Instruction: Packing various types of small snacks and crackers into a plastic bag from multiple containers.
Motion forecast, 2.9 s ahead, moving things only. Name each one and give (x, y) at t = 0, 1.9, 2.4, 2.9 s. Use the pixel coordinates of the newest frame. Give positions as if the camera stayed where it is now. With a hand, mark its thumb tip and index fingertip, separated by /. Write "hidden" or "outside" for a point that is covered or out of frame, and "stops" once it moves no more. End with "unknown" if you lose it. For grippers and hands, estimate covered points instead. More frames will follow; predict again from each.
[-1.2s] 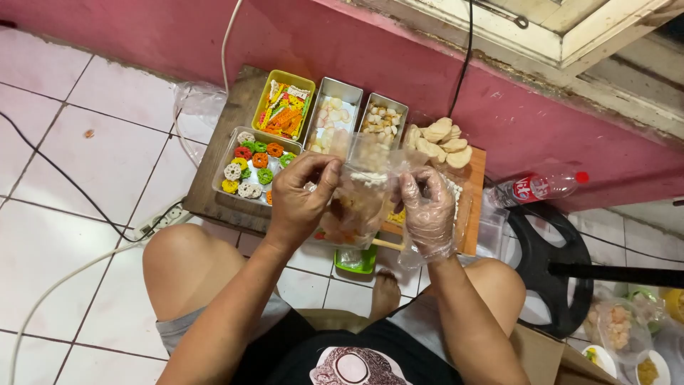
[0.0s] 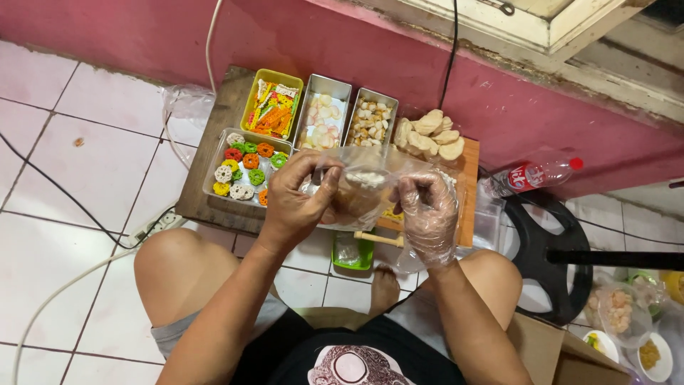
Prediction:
clear plastic bag filled with snacks: (361, 192) outside outside outside
plain open cardboard box: (554, 355) outside outside outside
right hand: (405, 178)/(401, 184) outside outside outside

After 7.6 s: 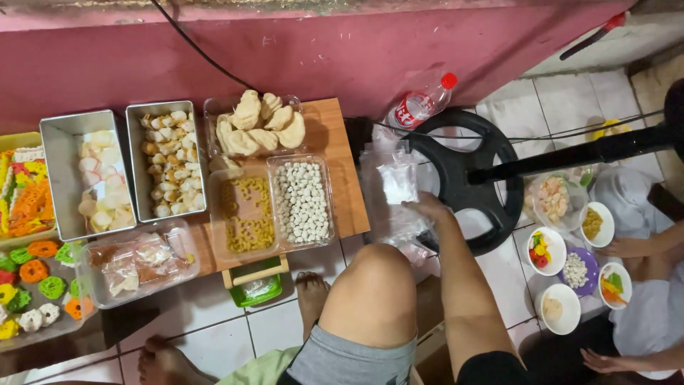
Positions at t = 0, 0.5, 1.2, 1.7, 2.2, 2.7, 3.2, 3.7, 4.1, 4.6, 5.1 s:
clear zip plastic bag: (399, 184) (402, 202) (305, 166) (111, 346) (99, 361) (125, 367) (140, 362) (122, 384) outside (148, 370) outside
right hand: (400, 202)/(412, 194) (416, 188)/(419, 188) (338, 194)/(344, 192) (175, 291)/(169, 283) (134, 328)/(126, 303) (159, 332)/(158, 324) (174, 330)/(173, 320) (153, 347)/(147, 338) (183, 322)/(177, 313) (166, 330)/(157, 315) (161, 355)/(160, 347)

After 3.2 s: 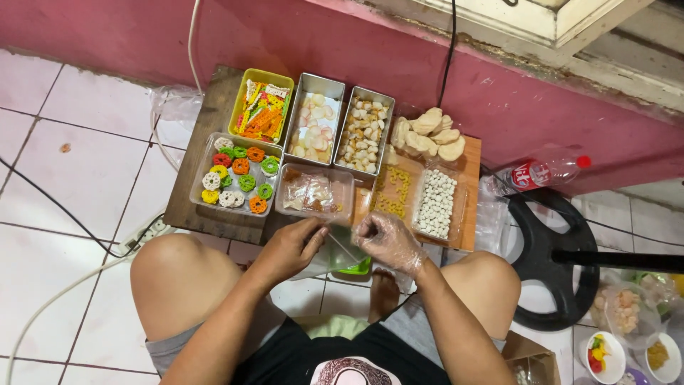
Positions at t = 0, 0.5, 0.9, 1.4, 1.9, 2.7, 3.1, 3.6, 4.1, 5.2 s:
clear zip plastic bag: (333, 251) (323, 259) (324, 272) (330, 261) (324, 272) (340, 271) (342, 270) (353, 264) (326, 221) (316, 215)
left hand: (327, 229)/(329, 232) (320, 227)/(327, 229) (318, 225)/(329, 229) (324, 230)/(328, 230) (329, 234)/(338, 235) (340, 259)/(327, 272) (342, 269)/(329, 285) (379, 312)/(347, 301) (302, 222)/(333, 194) (310, 212)/(313, 179)
right hand: (355, 242)/(359, 235) (352, 244)/(348, 236) (362, 240)/(356, 233) (350, 240)/(347, 226) (348, 253)/(346, 249) (341, 270)/(338, 261) (339, 271)/(334, 255) (421, 335)/(370, 247) (345, 264)/(342, 238) (354, 277)/(354, 261)

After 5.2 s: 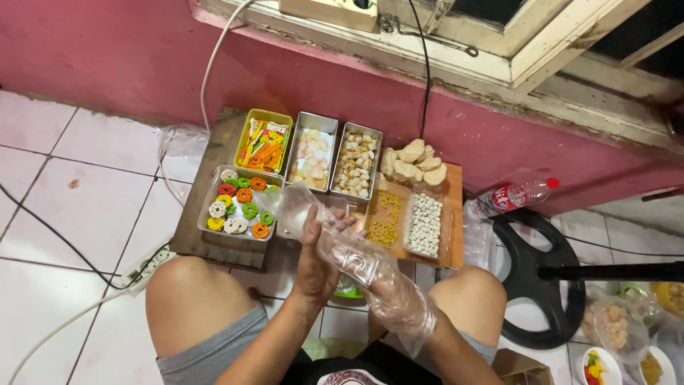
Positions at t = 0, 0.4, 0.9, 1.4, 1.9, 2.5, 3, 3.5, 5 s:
clear zip plastic bag: (321, 230) (321, 229) (325, 244) (354, 293) (341, 282) (338, 272) (238, 208) (171, 184) (152, 206)
left hand: (316, 226)/(315, 201) (319, 230)/(314, 215) (321, 251)/(323, 231) (369, 351)/(381, 257) (361, 317)/(363, 250) (354, 299)/(343, 240) (231, 194)/(208, 167) (198, 186)/(133, 158) (171, 200)/(118, 180)
right hand: (357, 282)/(356, 266) (332, 260)/(329, 230) (332, 280)/(324, 235) (360, 327)/(344, 314) (349, 299)/(338, 280) (350, 276)/(335, 265) (398, 218)/(394, 214) (376, 218)/(371, 213) (356, 219)/(352, 210)

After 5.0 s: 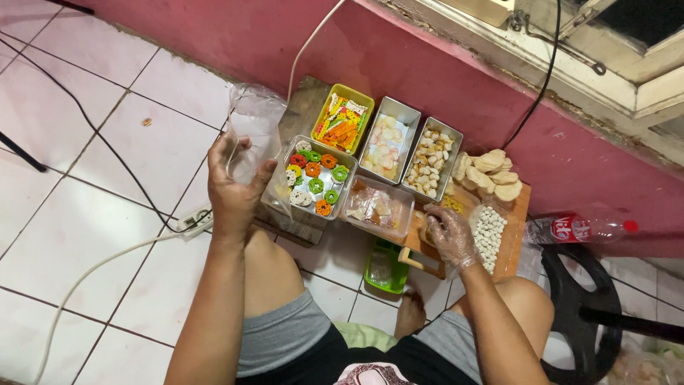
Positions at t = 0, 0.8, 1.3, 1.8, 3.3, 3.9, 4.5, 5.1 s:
clear zip plastic bag: (259, 166) (279, 156) (277, 143) (280, 138) (287, 136) (292, 151) (292, 154) (262, 149)
bunch of colorful stick crackers: hidden hidden hidden (338, 127) (344, 103) (319, 137) (296, 161) hidden
left hand: (279, 164)/(232, 133) (300, 171)/(255, 129) (292, 161)/(255, 119) (294, 155)/(262, 116) (303, 161)/(269, 123) (310, 170)/(280, 127) (309, 172)/(282, 128) (280, 155)/(235, 117)
right hand: (429, 218)/(426, 209) (403, 189)/(404, 180) (352, 135)/(349, 127) (334, 140)/(335, 128) (345, 104)/(349, 102) (315, 143)/(320, 133) (306, 142)/(302, 137) (321, 173)/(321, 165)

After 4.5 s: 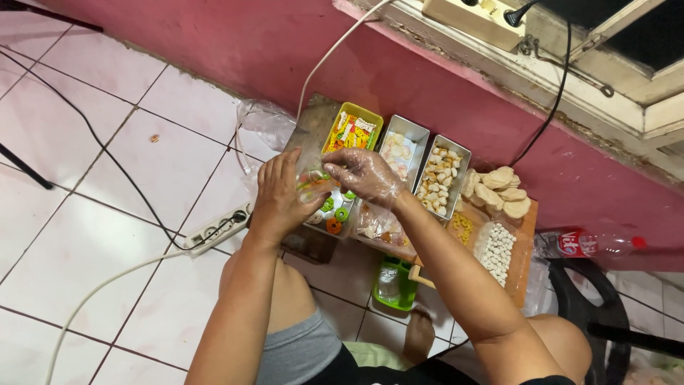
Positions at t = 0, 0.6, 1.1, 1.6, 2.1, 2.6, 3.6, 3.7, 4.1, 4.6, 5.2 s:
clear zip plastic bag: (310, 176) (280, 172) (265, 171) (264, 172) (264, 172) (268, 170) (278, 170) stops
left hand: (326, 194)/(300, 151) (298, 178)/(255, 141) (288, 167)/(237, 139) (289, 165)/(239, 141) (291, 167)/(241, 141) (294, 166)/(246, 140) (303, 170)/(259, 140) (303, 170)/(259, 140) (304, 172)/(262, 142) stops
right hand: (325, 166)/(321, 160) (333, 191)/(334, 183) (323, 217)/(329, 199) (330, 197)/(333, 192) (300, 205)/(302, 191) (311, 198)/(314, 183) (381, 187)/(386, 174) (380, 188)/(384, 172) (379, 185)/(381, 169) (383, 181)/(380, 176) (381, 189)/(380, 174)

